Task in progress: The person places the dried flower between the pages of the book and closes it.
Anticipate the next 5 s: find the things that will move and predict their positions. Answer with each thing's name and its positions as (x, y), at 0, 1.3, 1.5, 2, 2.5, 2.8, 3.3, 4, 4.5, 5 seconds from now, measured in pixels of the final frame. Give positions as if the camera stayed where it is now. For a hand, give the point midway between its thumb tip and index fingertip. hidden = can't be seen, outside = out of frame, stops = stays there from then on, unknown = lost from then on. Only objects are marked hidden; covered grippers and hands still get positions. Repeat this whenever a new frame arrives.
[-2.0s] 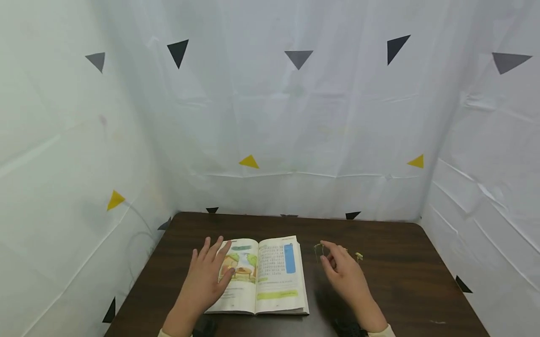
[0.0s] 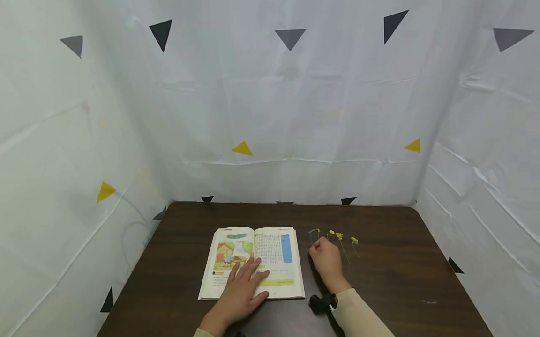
thin dried flower with bent stem: (310, 234) (304, 234) (304, 233) (309, 233) (302, 236) (284, 241) (270, 245) (262, 250) stops
right hand: (313, 244) (313, 244) (312, 244) (313, 244) (306, 249) (287, 254) (274, 260) (269, 262) (267, 260) (266, 255)

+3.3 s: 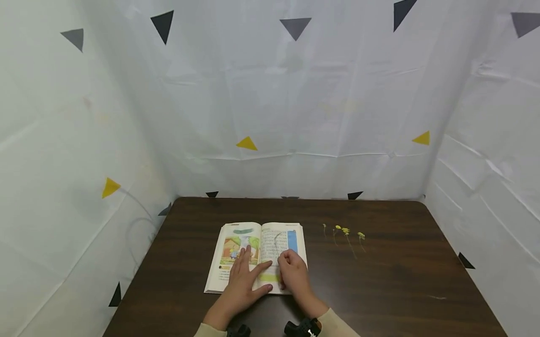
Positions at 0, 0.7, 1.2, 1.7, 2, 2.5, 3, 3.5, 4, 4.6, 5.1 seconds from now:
thin dried flower with bent stem: (276, 242) (268, 246) (270, 246) (269, 246) (266, 246) (262, 244) stops
right hand: (280, 256) (275, 258) (273, 256) (272, 251) (271, 251) (270, 250) (269, 251) (269, 253) (275, 262) (295, 274) (298, 276)

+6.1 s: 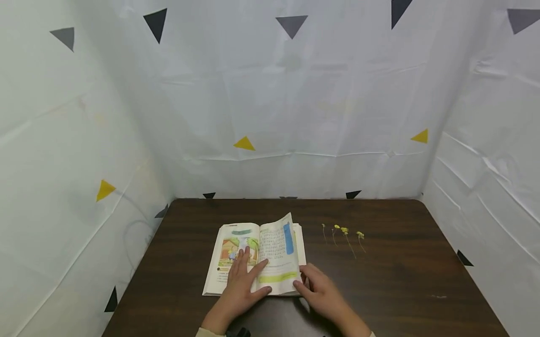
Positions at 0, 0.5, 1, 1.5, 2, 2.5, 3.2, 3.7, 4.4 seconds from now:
left hand: (271, 269) (270, 271) (263, 259) (254, 259) (235, 266) (226, 265) (229, 269) (244, 272) (275, 271)
right hand: (293, 272) (279, 282) (276, 286) stops

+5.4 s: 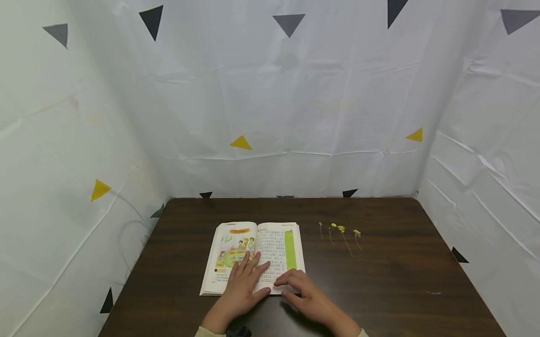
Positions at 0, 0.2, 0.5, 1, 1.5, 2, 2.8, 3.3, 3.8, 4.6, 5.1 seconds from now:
right hand: (281, 284) (292, 269) (325, 248) (352, 241) (350, 247) (349, 248) (348, 251) (348, 251) (348, 249) stops

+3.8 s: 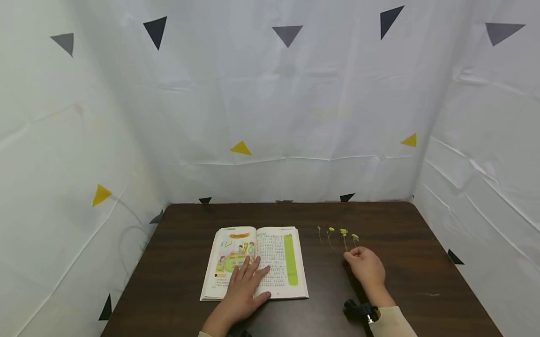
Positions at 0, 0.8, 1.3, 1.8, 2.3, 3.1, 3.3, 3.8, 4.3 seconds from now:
long-stemmed yellow dried flower: (344, 239) (347, 237) (348, 237) (341, 236) (309, 239) (285, 248) (278, 248) (276, 251) (274, 252)
right hand: (346, 252) (349, 251) (349, 250) (342, 250) (313, 256) (287, 265) (283, 266) (280, 268) (276, 267)

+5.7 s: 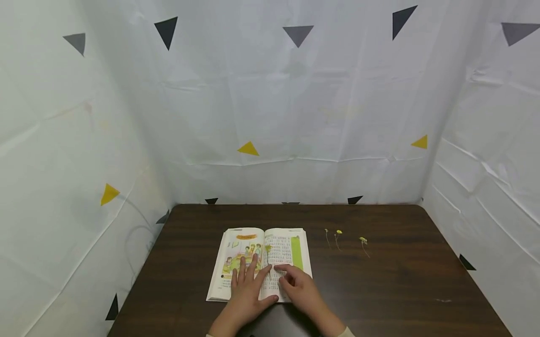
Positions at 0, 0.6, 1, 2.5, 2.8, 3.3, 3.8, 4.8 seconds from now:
left hand: (276, 276) (275, 276) (275, 277) (275, 276) (275, 276) (272, 271) (264, 271) (237, 271)
right hand: (278, 269) (298, 279) (303, 281) (296, 267) (283, 279) (279, 286) (279, 288) (280, 291)

